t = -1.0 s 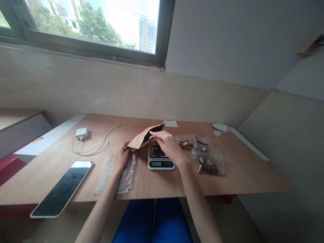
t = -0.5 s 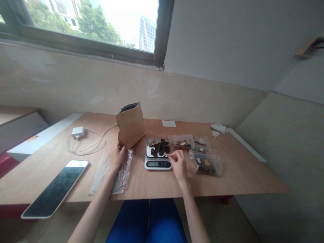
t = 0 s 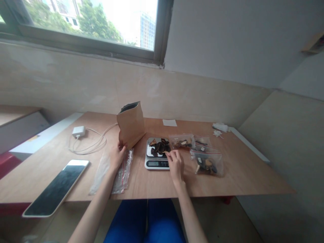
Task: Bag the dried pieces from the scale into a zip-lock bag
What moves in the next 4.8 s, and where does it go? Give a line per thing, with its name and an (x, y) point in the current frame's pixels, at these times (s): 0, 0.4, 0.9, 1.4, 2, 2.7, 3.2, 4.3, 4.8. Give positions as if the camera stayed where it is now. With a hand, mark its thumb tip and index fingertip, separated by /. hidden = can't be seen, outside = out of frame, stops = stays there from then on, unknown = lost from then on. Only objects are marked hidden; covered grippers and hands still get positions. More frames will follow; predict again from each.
clear zip-lock bag with red seal: (117, 173) (117, 173) (117, 173) (117, 165) (116, 175) (119, 175) (119, 173) (137, 150) (139, 147)
stack of empty clear plastic bags: (111, 173) (111, 173) (111, 173) (111, 173) (107, 179) (108, 177) (109, 173) stops
single dark dried piece: (167, 153) (169, 153) (179, 156) (181, 159) (180, 159) (181, 158) (177, 152) stops
left hand: (127, 143)/(126, 141) (126, 143)/(125, 142) (121, 142)/(114, 139) (119, 148)/(122, 149) (120, 152)/(121, 150) (127, 176)/(123, 165) (127, 179)/(126, 166) (124, 146)/(132, 137) (127, 143)/(132, 139)
right hand: (168, 153)/(166, 156) (173, 156)/(171, 156) (181, 157)/(182, 158) (184, 156)/(183, 156) (181, 158)/(184, 157) (181, 157)/(180, 157) (177, 156)/(175, 154) (167, 162)/(165, 161) (173, 166)/(169, 162)

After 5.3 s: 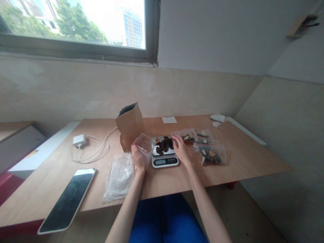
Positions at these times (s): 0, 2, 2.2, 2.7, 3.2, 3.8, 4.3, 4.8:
bunch of dark dried pieces: (164, 145) (156, 143) (150, 140) (161, 147) (162, 147) (162, 145) (144, 147) (161, 150)
right hand: (175, 142)/(171, 136) (150, 142)/(145, 139) (145, 140)/(142, 136) (159, 155)/(156, 147) (162, 154)/(158, 149) (164, 140)/(162, 136) (147, 144)/(142, 140) (160, 154)/(158, 149)

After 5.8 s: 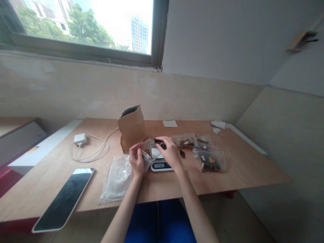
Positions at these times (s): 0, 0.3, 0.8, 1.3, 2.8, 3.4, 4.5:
clear zip-lock bag with red seal: (146, 153) (145, 153) (144, 153) (147, 150) (155, 158) (163, 172) (169, 176)
bunch of dark dried pieces: (160, 144) (146, 153) (146, 156) (146, 152) (156, 163) (164, 174) (171, 179)
left hand: (139, 149)/(140, 145) (136, 150)/(137, 147) (135, 152)/(137, 150) (137, 148)/(139, 143) (144, 166)/(141, 155) (154, 163)/(156, 160) (151, 166)/(153, 166)
right hand: (157, 145)/(154, 140) (160, 143)/(155, 139) (157, 147)/(154, 142) (163, 144)/(160, 139) (163, 167)/(162, 157) (174, 167)/(166, 163) (189, 167)/(181, 167)

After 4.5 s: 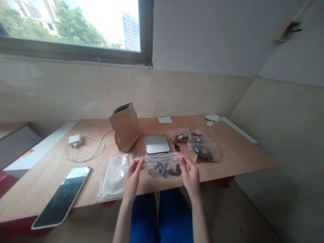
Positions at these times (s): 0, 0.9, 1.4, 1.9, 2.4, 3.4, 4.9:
clear zip-lock bag with red seal: (162, 167) (157, 171) (157, 168) (159, 168) (158, 169) (158, 171) (159, 174)
bunch of dark dried pieces: (164, 171) (156, 175) (157, 171) (160, 171) (159, 171) (159, 174) (161, 177)
left hand: (144, 160)/(147, 160) (140, 160)/(142, 162) (140, 160)/(141, 162) (141, 161)/(144, 163) (144, 162)/(144, 164) (147, 164)/(148, 164) (151, 167)/(152, 166)
right hand: (180, 158)/(173, 159) (176, 159)/(171, 158) (176, 158)/(172, 159) (178, 158)/(175, 159) (173, 162)/(173, 163) (169, 161)/(166, 162) (166, 165)/(165, 166)

